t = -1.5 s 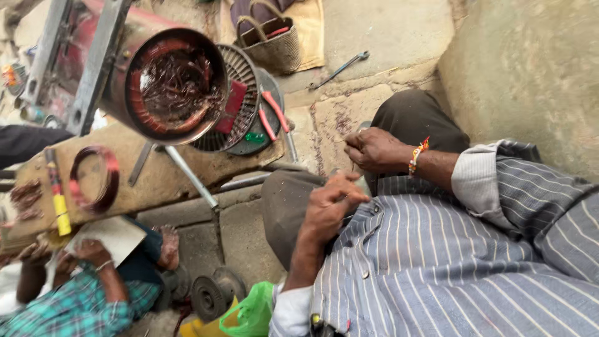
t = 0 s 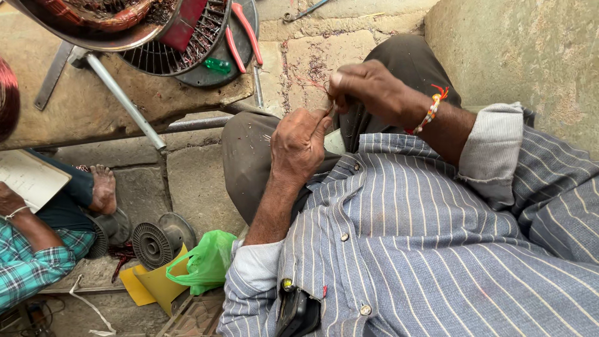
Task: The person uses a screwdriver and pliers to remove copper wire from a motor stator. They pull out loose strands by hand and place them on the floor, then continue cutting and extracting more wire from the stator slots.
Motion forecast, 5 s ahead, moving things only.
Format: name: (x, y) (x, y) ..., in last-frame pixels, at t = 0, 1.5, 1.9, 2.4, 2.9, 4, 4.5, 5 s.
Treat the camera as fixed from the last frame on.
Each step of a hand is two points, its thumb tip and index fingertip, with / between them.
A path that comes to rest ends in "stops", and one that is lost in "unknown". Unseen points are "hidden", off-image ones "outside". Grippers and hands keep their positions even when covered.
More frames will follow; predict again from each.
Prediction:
crinkled copper wire strand: (329, 103) (326, 113) (326, 108) (315, 122) (312, 113) (174, 197) hidden hidden
thin copper wire strand: hidden hidden hidden hidden hidden (332, 82) (388, 41) (392, 53)
left hand: (331, 120)/(327, 114) (335, 132)/(329, 131) (324, 118)/(319, 113) (320, 134)/(325, 134) (310, 115)/(318, 122) (157, 194)/(166, 211) (165, 223)/(174, 230) (207, 191)/(199, 191)
right hand: (332, 78)/(334, 97) (324, 100)/(322, 74) (330, 92)/(319, 80) (331, 132)/(303, 99) (320, 132)/(322, 120) (356, 86)/(360, 84) (400, 62)/(410, 64) (408, 57)/(424, 54)

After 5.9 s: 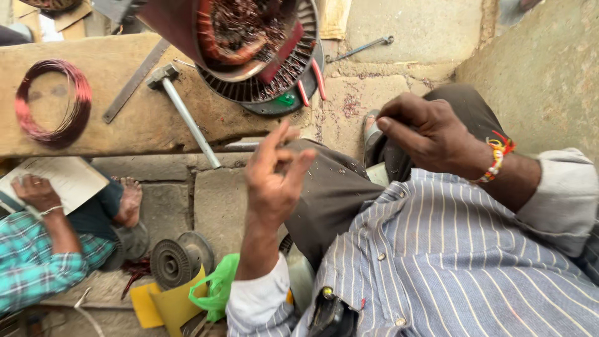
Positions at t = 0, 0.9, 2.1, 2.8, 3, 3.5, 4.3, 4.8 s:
thin copper wire strand: (374, 116) (371, 126) (364, 119) (377, 129) (380, 129) (383, 144) hidden hidden
left hand: (305, 150)/(289, 129) (369, 144)/(364, 126) (363, 119)/(357, 126) (371, 122)/(367, 117) (379, 126)/(374, 115) (369, 136)/(372, 121) (309, 52)/(291, 29) (279, 22)/outside
right hand: (384, 123)/(386, 122) (381, 138)/(370, 137) (385, 143)/(367, 114) (394, 145)/(381, 136) (397, 142)/(386, 143) (393, 160)/(386, 172) (360, 68)/(361, 71) (327, 24)/(332, 32)

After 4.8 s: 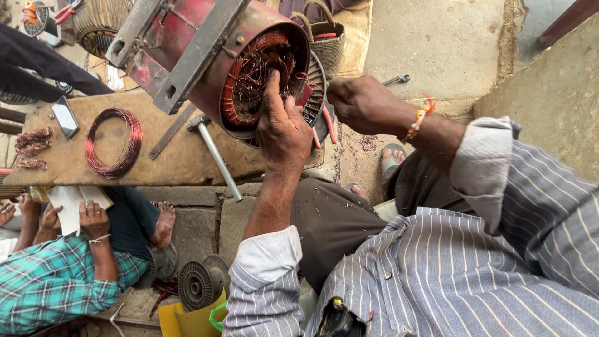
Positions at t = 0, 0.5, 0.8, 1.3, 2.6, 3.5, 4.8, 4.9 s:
left hand: (290, 97)/(276, 72) (287, 94)/(274, 86) (277, 85)/(270, 87) (292, 96)/(290, 102) (289, 79)/(284, 75) (285, 76)/(284, 77) (281, 82)/(280, 74) (278, 84)/(280, 74)
right hand: (329, 95)/(334, 100) (314, 84)/(317, 84) (304, 94)/(309, 88) (293, 86)/(293, 86) (299, 87)/(292, 95) (295, 73)/(301, 87) (300, 96)/(295, 78) (298, 96)/(295, 78)

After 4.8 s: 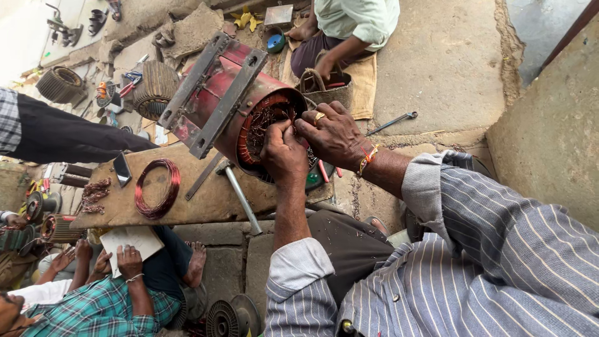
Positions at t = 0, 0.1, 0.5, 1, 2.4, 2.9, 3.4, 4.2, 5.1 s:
left hand: (289, 128)/(288, 123) (287, 130)/(288, 122) (286, 133)/(287, 121) (286, 134)/(288, 120) (289, 135)/(283, 118) (288, 135)/(284, 117) (292, 135)/(283, 115) (300, 137)/(268, 110) (286, 129)/(279, 132)
right hand: (305, 139)/(299, 125) (303, 138)/(299, 124) (295, 120)/(300, 128) (302, 136)/(295, 118) (298, 119)/(299, 131) (308, 139)/(301, 121) (309, 127)/(317, 142) (399, 201)/(404, 192) (341, 165)/(353, 152)

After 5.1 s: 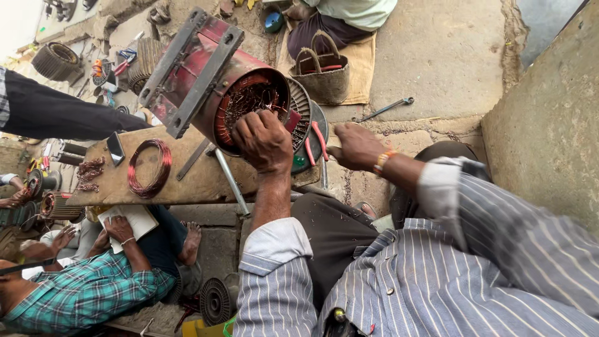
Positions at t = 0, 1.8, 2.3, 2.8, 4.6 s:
red-handled pliers: (314, 142) (270, 96) (273, 104) (284, 111) (306, 109)
right hand: (326, 149)/(339, 136) (290, 71)/(288, 70) (301, 100)/(301, 110) (315, 135)/(294, 99) (323, 131)/(323, 125)

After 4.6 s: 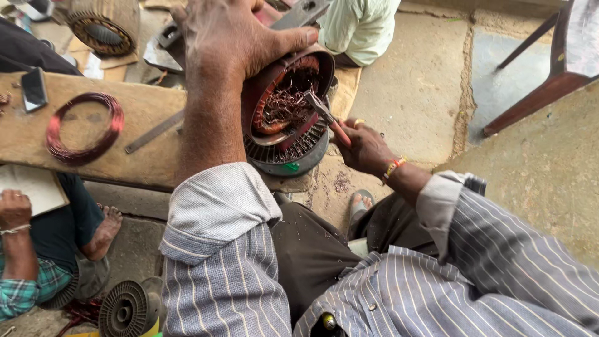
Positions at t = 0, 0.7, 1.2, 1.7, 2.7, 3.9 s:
red-handled pliers: (327, 116) (319, 98) (315, 99) (322, 92) (319, 102) (325, 124)
left hand: (309, 48)/(267, 26) (314, 43)/(267, 17) (320, 38)/(272, 25) unknown
right hand: (333, 144)/(332, 137) (329, 98)/(310, 99) (330, 137)/(334, 138) (327, 122)/(321, 122) (331, 145)/(339, 145) (341, 161)/(337, 152)

